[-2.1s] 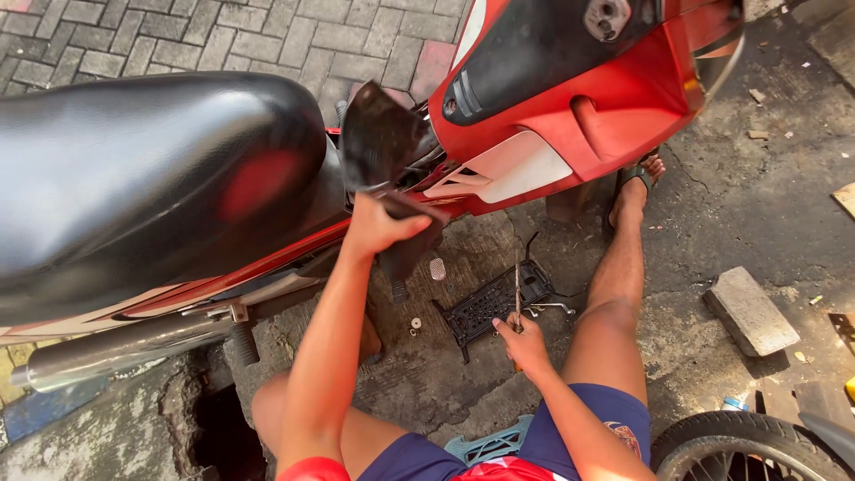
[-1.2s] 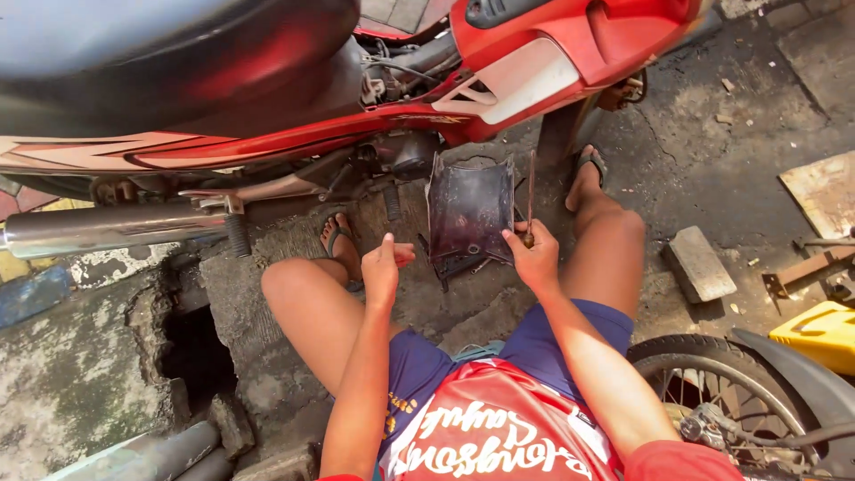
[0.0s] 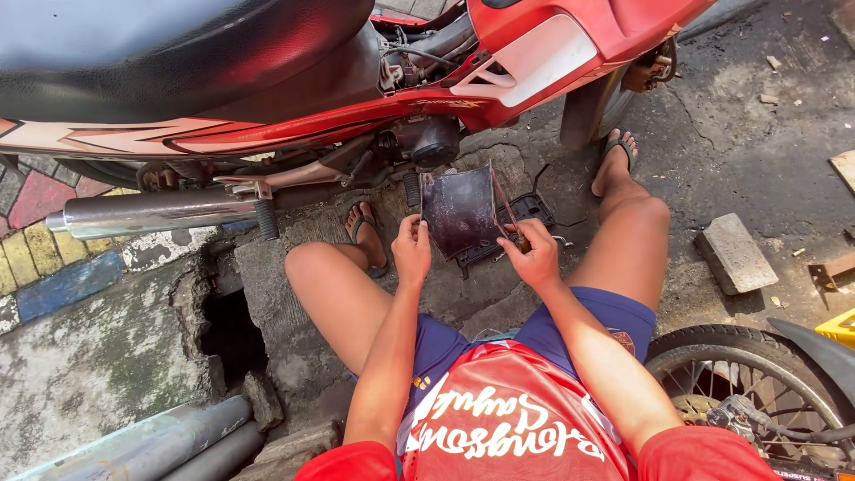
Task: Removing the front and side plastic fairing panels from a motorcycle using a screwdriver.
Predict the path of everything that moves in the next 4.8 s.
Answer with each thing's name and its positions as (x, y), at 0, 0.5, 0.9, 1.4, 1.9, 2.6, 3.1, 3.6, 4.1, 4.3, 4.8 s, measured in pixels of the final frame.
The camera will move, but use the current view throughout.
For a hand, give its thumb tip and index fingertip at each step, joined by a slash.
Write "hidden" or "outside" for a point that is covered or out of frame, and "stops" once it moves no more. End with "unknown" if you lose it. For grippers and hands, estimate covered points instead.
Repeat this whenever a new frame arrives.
small black plastic cover panel: (462, 212) (471, 221) (472, 220) (471, 219) (471, 220) (478, 247) (489, 231) (481, 193) (476, 157) stops
orange-handled screwdriver: (513, 222) (523, 217) (524, 216) (521, 215) (520, 216) (520, 222) (534, 216) (517, 191) (500, 174) (503, 182) (485, 214)
left hand: (421, 226)/(422, 220) (431, 225)/(426, 221) (434, 225)/(431, 219) (433, 226)/(431, 221) (430, 228)/(430, 227) (441, 236)/(439, 240) (439, 221)/(441, 226) (441, 216)/(443, 215) (439, 217)/(441, 216) (439, 216)/(442, 214) (453, 218)/(453, 229)
right hand: (501, 237)/(507, 229) (508, 232)/(513, 228) (508, 231)/(515, 227) (507, 232)/(513, 229) (507, 233)/(513, 230) (511, 243)/(516, 238) (519, 226)/(524, 226) (505, 200)/(515, 203) (491, 177)/(494, 180) (489, 192)/(492, 194) (477, 219)/(477, 220)

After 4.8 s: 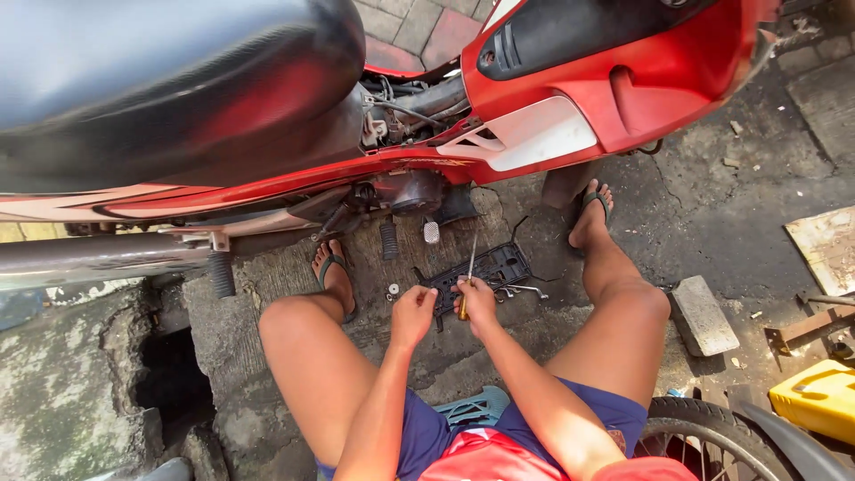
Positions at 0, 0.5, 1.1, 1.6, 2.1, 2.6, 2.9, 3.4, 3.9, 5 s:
orange-handled screwdriver: (469, 277) (443, 304) (403, 279) (402, 279) (367, 250) (364, 241) (362, 242) (367, 245) (375, 259) outside
left hand: (437, 290)/(436, 300) (460, 298)/(471, 313) (403, 269)/(419, 274) (412, 261)/(418, 264) (388, 242)/(393, 246) (381, 230)/(388, 236) (380, 233)/(386, 241) (387, 237)/(391, 243) (393, 248)/(399, 255) outside
right hand: (461, 283)/(460, 281) (445, 336)/(444, 311) (516, 234)/(513, 208) (535, 110)/(530, 25) (531, 98)/(513, 18) (504, 88)/(506, 25) (500, 88)/(503, 19) (533, 64)/(533, 21) outside outside

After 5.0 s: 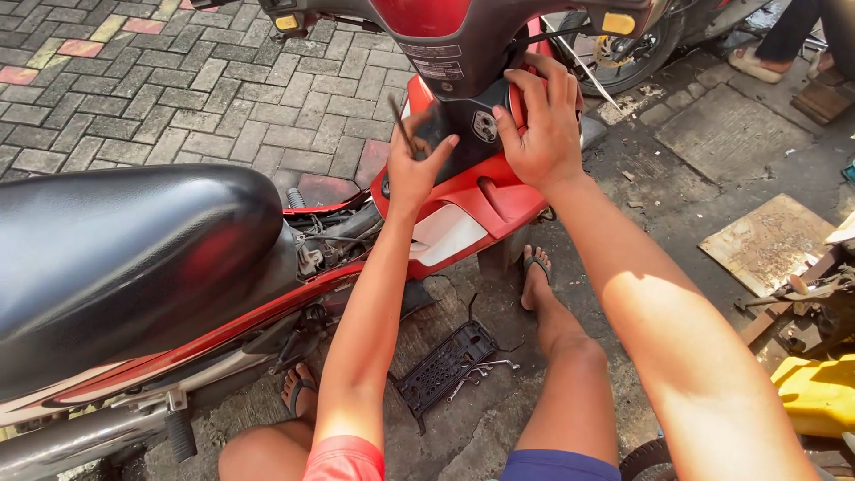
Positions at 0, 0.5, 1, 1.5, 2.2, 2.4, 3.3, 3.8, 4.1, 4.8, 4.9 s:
orange-handled screwdriver: (406, 136) (428, 99) (416, 98) (415, 134) (385, 177) (387, 173) stops
left hand: (451, 139)/(434, 123) (468, 117)/(437, 72) (458, 113)/(426, 69) (455, 142)/(419, 103) (416, 197)/(388, 163) (420, 203)/(385, 162) (417, 202)/(393, 172) stops
right hand: (499, 107)/(508, 76) (499, 108)/(506, 78) (501, 111)/(510, 72) (519, 116)/(516, 74) stops

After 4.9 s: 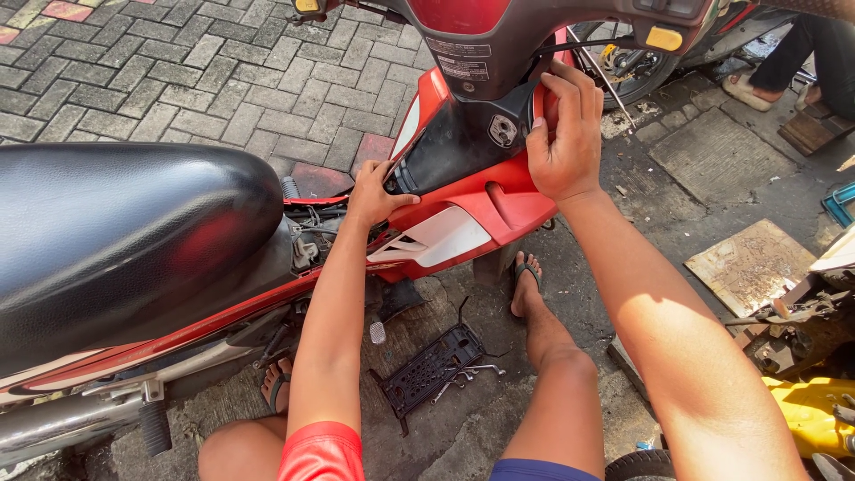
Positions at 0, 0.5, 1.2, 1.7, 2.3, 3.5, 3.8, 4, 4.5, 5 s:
orange-handled screwdriver: (393, 164) (390, 165) (384, 168) (381, 168) (358, 184) (367, 373) (363, 401) (343, 423) (326, 438) (355, 421)
black Y-shaped ignition cover panel: (457, 146) (452, 143) (445, 149) (444, 151) (438, 151) (443, 318) (436, 335) (426, 336) (418, 376) (426, 396)
left hand: (419, 198)/(395, 167) (415, 202)/(394, 165) (407, 204)/(387, 170) (399, 204)/(380, 169) (366, 173)/(365, 177) (378, 371)/(379, 366) (375, 404)/(376, 398) (360, 420)/(362, 416) (345, 444)/(346, 447) (368, 427)/(368, 427)
right hand: (542, 122)/(543, 80) (524, 176)/(529, 157) (507, 161)/(506, 160) (504, 161)/(500, 164) (502, 161)/(490, 163) (553, 336)/(548, 327) (545, 345)/(539, 334) (519, 354)/(518, 350) (480, 396)/(487, 383) (453, 406)/(460, 392)

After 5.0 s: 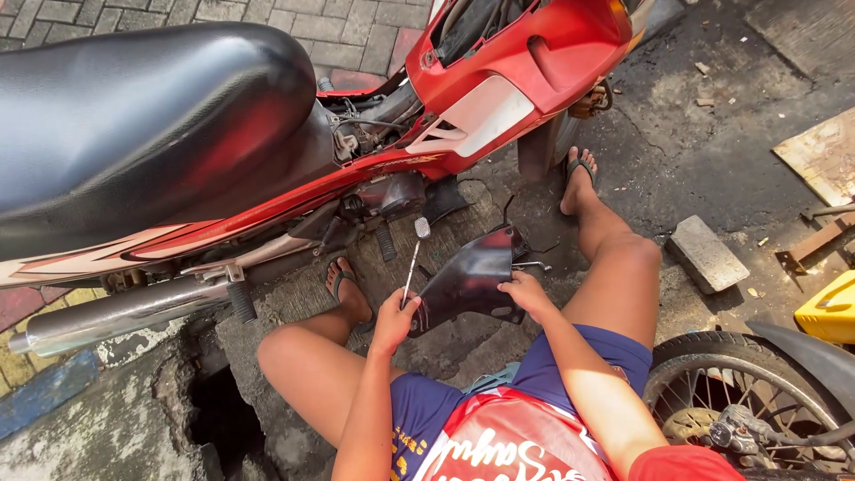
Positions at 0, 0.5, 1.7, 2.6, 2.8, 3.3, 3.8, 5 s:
orange-handled screwdriver: (405, 294) (406, 291) (398, 264) (399, 265) (400, 268) (429, 283) (454, 298) (444, 280)
black Y-shaped ignition cover panel: (470, 279) (473, 275) (458, 204) stops
left hand: (417, 298)/(416, 299) (417, 289)/(419, 291) (408, 270)/(411, 271) (405, 266)/(413, 271) (406, 264)/(417, 281) (432, 281)/(437, 277) (463, 305)/(465, 304) (414, 270)/(414, 253)
right hand: (495, 286)/(503, 276) (506, 283)/(516, 274) (474, 209)/(480, 205) (494, 235)/(489, 233) (474, 244)/(470, 240) (449, 326)/(449, 305) (470, 325)/(471, 326) (454, 306)/(462, 313)

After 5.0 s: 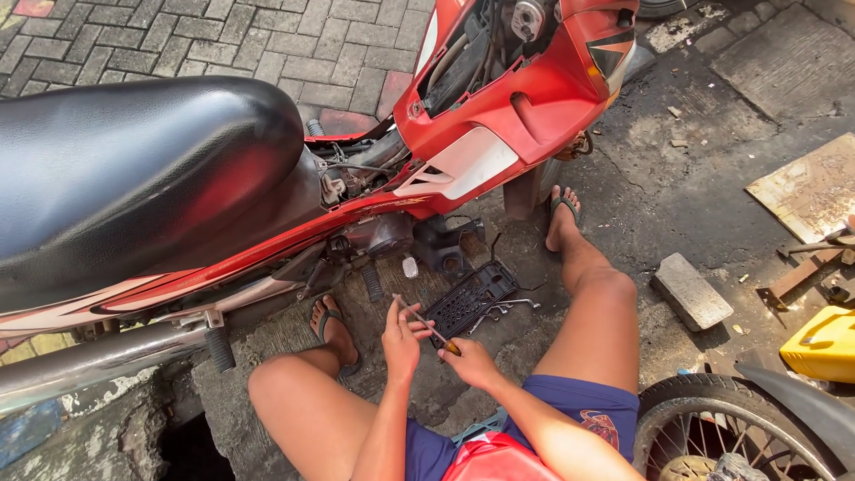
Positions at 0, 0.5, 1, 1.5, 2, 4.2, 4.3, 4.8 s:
orange-handled screwdriver: (430, 327) (447, 313) (495, 268) (584, 208) outside hidden hidden hidden
left hand: (399, 319)/(399, 301) (417, 314)/(435, 325) (408, 327)/(413, 316) (391, 324)/(418, 339) (409, 324)/(424, 325) (396, 339)/(407, 337) (397, 339)/(407, 337) (400, 338)/(415, 346)
right hand: (440, 354)/(449, 360) (446, 341)/(450, 344) (482, 289)/(479, 296) outside outside unknown

